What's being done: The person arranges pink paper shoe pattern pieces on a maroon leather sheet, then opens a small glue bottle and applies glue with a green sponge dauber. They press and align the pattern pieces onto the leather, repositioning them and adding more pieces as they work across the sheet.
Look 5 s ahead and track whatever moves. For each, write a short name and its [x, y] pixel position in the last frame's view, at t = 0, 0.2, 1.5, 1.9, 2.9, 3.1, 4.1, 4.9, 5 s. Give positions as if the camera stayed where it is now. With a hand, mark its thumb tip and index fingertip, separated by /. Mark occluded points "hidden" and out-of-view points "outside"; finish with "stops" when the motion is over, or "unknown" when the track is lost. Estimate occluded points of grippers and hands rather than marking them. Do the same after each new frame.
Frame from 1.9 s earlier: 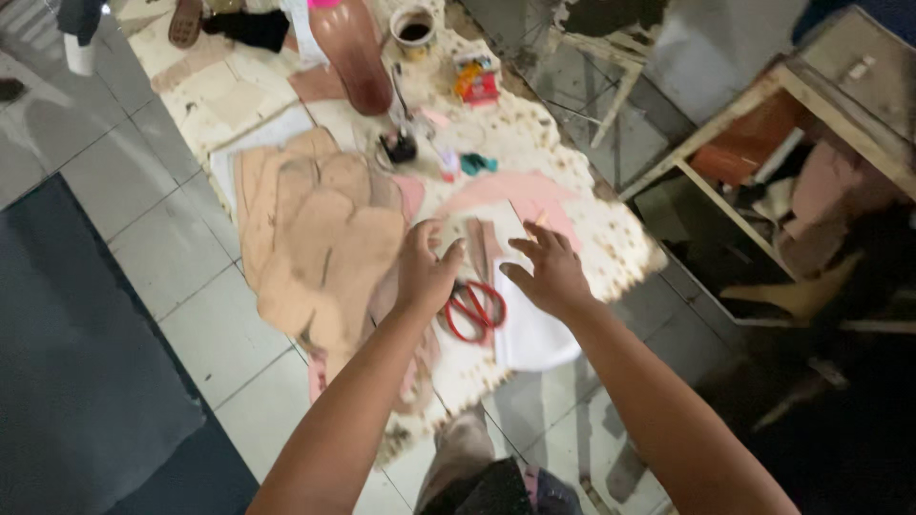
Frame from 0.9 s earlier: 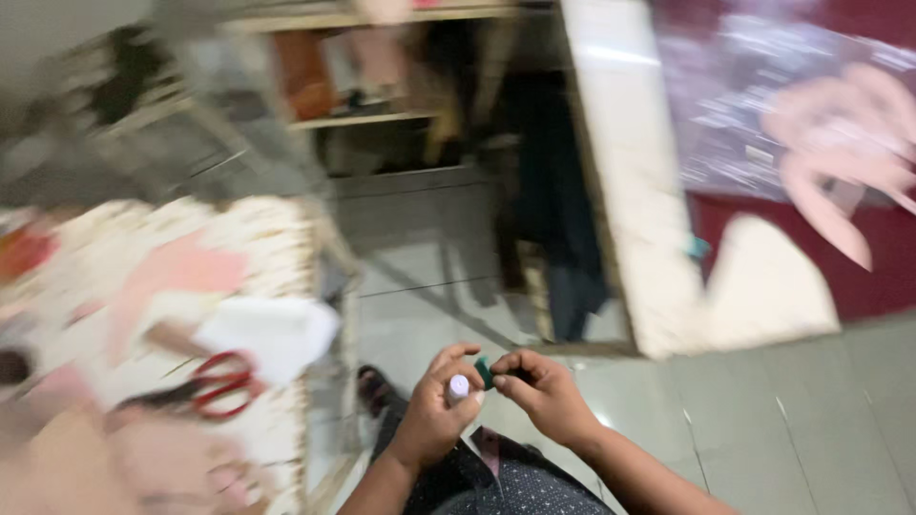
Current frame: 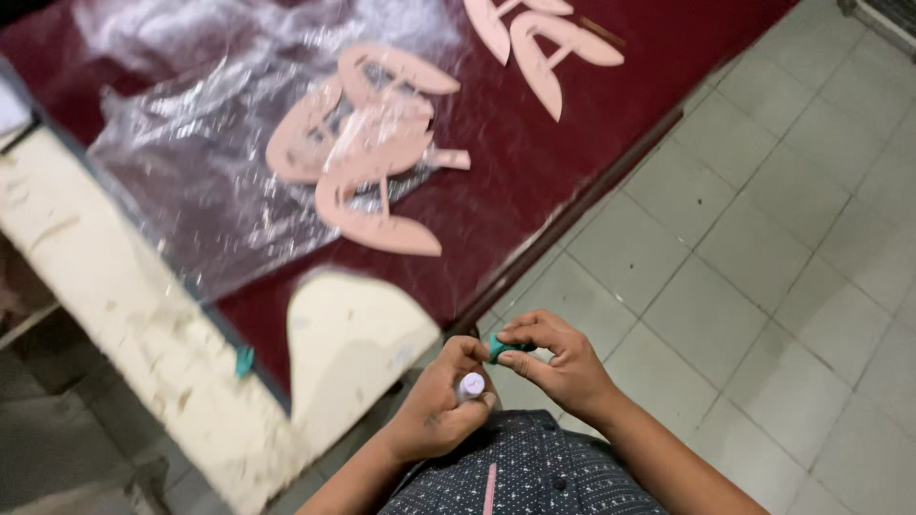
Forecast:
small white bottle with red label: [471, 386] [507, 311] [522, 173] [513, 170] [564, 108] [577, 102] [556, 87] [554, 51] [553, 51]
green sponge dauber: [502, 346] [530, 273] outside [514, 59] [553, 91] [551, 95] [563, 75] [555, 90] [556, 89]
pink A-shaped shoe pattern marked 39: [504, 11] [504, 11] outside outside stops
pink A-shaped shoe pattern: [557, 57] [557, 57] [557, 57] [538, 18] outside stops
left hand: [491, 399]/[490, 359] [526, 319]/[525, 279] [542, 143]/[509, 145] [530, 138]/[504, 143] [588, 94]/[559, 71] [601, 90]/[574, 68] [568, 83]/[552, 46] [556, 34]/[551, 16] [554, 34]/[549, 18]
right hand: [507, 362]/[502, 342] [548, 274]/[542, 265] outside [532, 63]/[512, 45] [572, 83]/[549, 83] [570, 90]/[556, 89] [578, 65]/[566, 67] [564, 80]/[546, 80] [562, 79]/[545, 81]

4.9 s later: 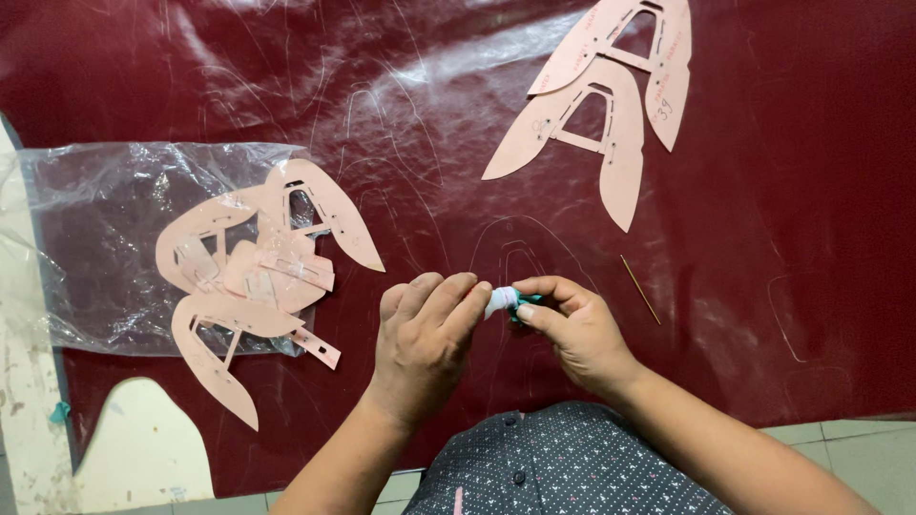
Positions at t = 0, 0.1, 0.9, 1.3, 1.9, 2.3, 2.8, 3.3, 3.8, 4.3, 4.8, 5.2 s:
small white bottle with red label: [495, 300] [496, 298] [486, 301] [464, 247] [515, 224] [417, 278] [419, 287] stops
green sponge dauber: [521, 303] [521, 303] [516, 301] [537, 262] [546, 258] [523, 219] [485, 265] [485, 245] [485, 278] [480, 279] [491, 242] [482, 241]
left hand: [479, 307]/[486, 283] [478, 306]/[486, 282] [475, 320]/[483, 280] [468, 268]/[459, 229] [504, 227]/[509, 204] [442, 282]/[407, 255] [443, 291]/[405, 268] [446, 284]/[406, 263] [447, 282]/[408, 261] [443, 284]/[405, 263] stops
right hand: [528, 308]/[517, 287] [526, 306]/[514, 287] [516, 306]/[505, 291] [539, 266]/[533, 256] [546, 263]/[544, 249] [524, 225]/[526, 218] [497, 262]/[492, 255] [490, 255]/[483, 253] [499, 275]/[486, 274] [496, 277]/[493, 274] [497, 250]/[502, 254] [494, 251]/[489, 246]

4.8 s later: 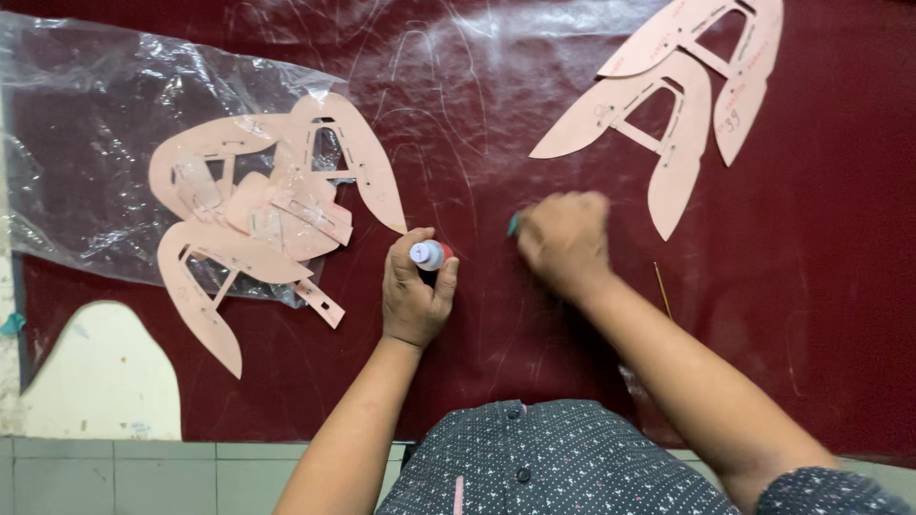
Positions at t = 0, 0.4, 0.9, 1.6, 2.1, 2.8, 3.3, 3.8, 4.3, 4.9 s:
small white bottle with red label: [431, 256] [432, 256] [433, 257] [430, 254] [404, 244] [473, 282] [533, 246] [516, 244] [459, 263] [460, 262]
green sponge dauber: [514, 225] [507, 222] [509, 211] [487, 264] [487, 229] [553, 241] [598, 234] [543, 248] [555, 212] [539, 256]
left hand: [455, 263]/[421, 232] [456, 263]/[423, 233] [457, 264]/[424, 233] [455, 260]/[423, 230] [433, 197]/[424, 183] [483, 301]/[464, 258] [526, 269]/[526, 233] [520, 265]/[507, 227] [478, 277]/[449, 247] [480, 275]/[448, 246]
right hand: [518, 233]/[523, 239] [516, 234]/[514, 228] [511, 228]/[513, 224] [501, 267]/[510, 269] [484, 226]/[492, 228] [562, 243]/[552, 234] [606, 244]/[605, 229] [546, 259]/[541, 245] [548, 235]/[548, 230] [549, 268]/[544, 261]

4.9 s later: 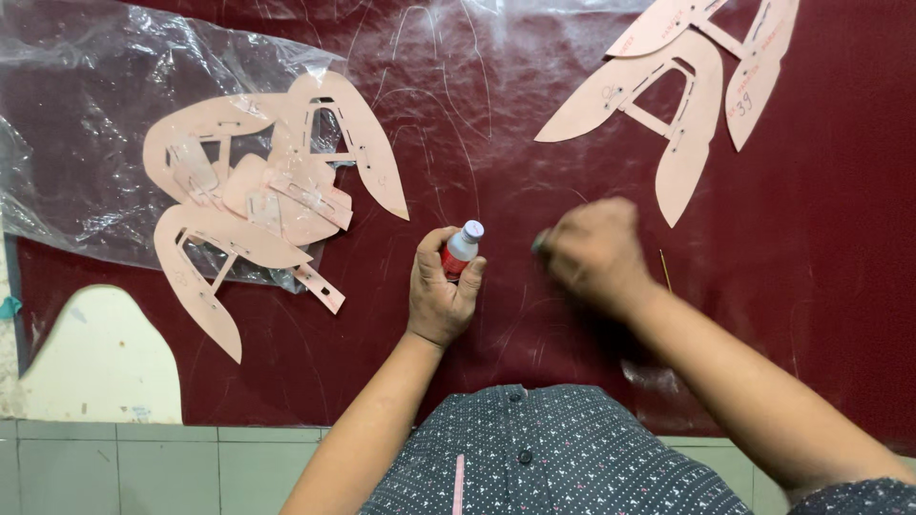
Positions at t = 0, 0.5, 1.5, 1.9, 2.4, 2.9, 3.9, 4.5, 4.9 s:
small white bottle with red label: [461, 249] [462, 243] [464, 234] [465, 234] [466, 232] [468, 232] [467, 231] [460, 227] [460, 229]
green sponge dauber: [541, 243] [543, 218] [511, 302] [516, 309] [540, 274] [522, 298] [511, 306] [508, 282] [494, 297]
left hand: [481, 262]/[450, 232] [482, 255]/[449, 226] [487, 244]/[450, 213] [487, 245]/[452, 213] [488, 246]/[454, 215] [488, 246]/[452, 214] [487, 246]/[452, 215] [480, 244]/[446, 212] [478, 243]/[445, 213]
right hand: [552, 255]/[546, 248] [547, 246]/[544, 236] [535, 301]/[517, 288] [535, 319]/[518, 309] [550, 297]/[535, 286] [535, 325]/[520, 315] [517, 335]/[505, 324] [512, 316]/[503, 304] [507, 302]/[498, 293]

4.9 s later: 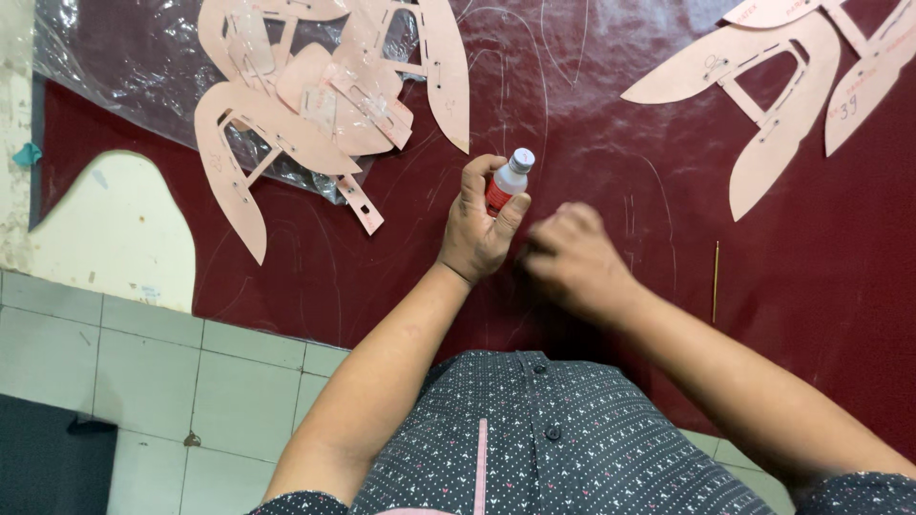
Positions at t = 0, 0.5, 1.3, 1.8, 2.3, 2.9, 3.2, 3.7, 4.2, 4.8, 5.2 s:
green sponge dauber: [525, 257] [545, 210] [523, 269] [520, 283] [537, 245] [551, 197] [548, 204] [530, 235] [513, 305] [566, 178] [578, 167]
right hand: [538, 265]/[531, 254] [544, 248]/[538, 234] [534, 295]/[526, 278] [531, 306]/[520, 290] [544, 266]/[537, 252] [552, 225]/[549, 212] [557, 228]/[554, 211] [540, 258]/[534, 245] [529, 311]/[518, 297] [566, 197]/[561, 187] [577, 188]/[566, 182]

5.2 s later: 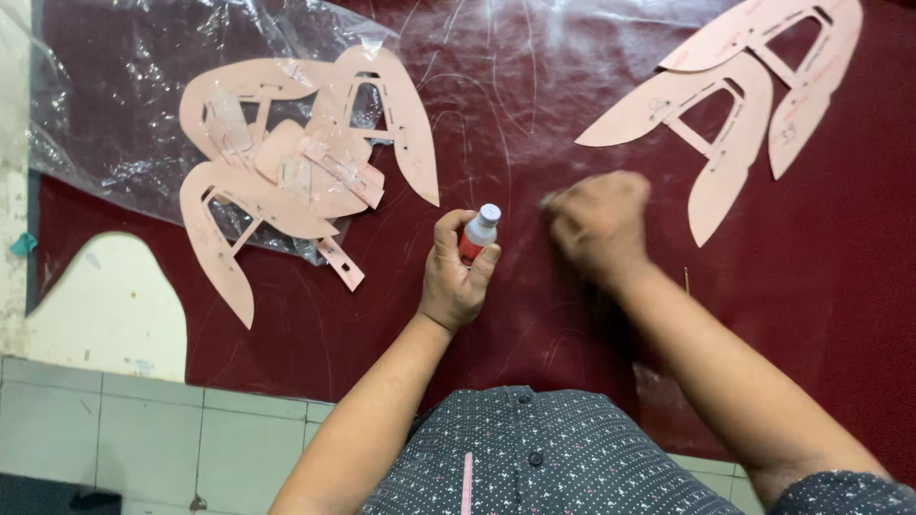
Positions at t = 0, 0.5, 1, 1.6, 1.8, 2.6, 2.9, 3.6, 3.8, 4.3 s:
small white bottle with red label: [479, 232] [517, 232] [585, 208] [546, 202] [497, 201] [496, 207] [499, 203] [490, 192] stops
green sponge dauber: [548, 205] [637, 200] [618, 248] [605, 220] [572, 193] [621, 246] [613, 232] [607, 216] [632, 296] [608, 327]
left hand: [495, 249]/[469, 215] [524, 252]/[507, 216] [573, 214]/[587, 190] [553, 224]/[544, 185] [517, 218]/[489, 182] [516, 226]/[484, 189] [521, 220]/[488, 184] [514, 206]/[476, 168] [515, 204]/[477, 168] [517, 203]/[483, 167]
right hand: [550, 224]/[539, 220] [672, 193]/[667, 189] [634, 250]/[642, 229] [606, 227]/[613, 218] [578, 200]/[582, 192] [622, 254]/[627, 246] [616, 237]/[621, 231] [611, 226]/[614, 220] [633, 300]/[639, 297] [613, 337]/[615, 325]

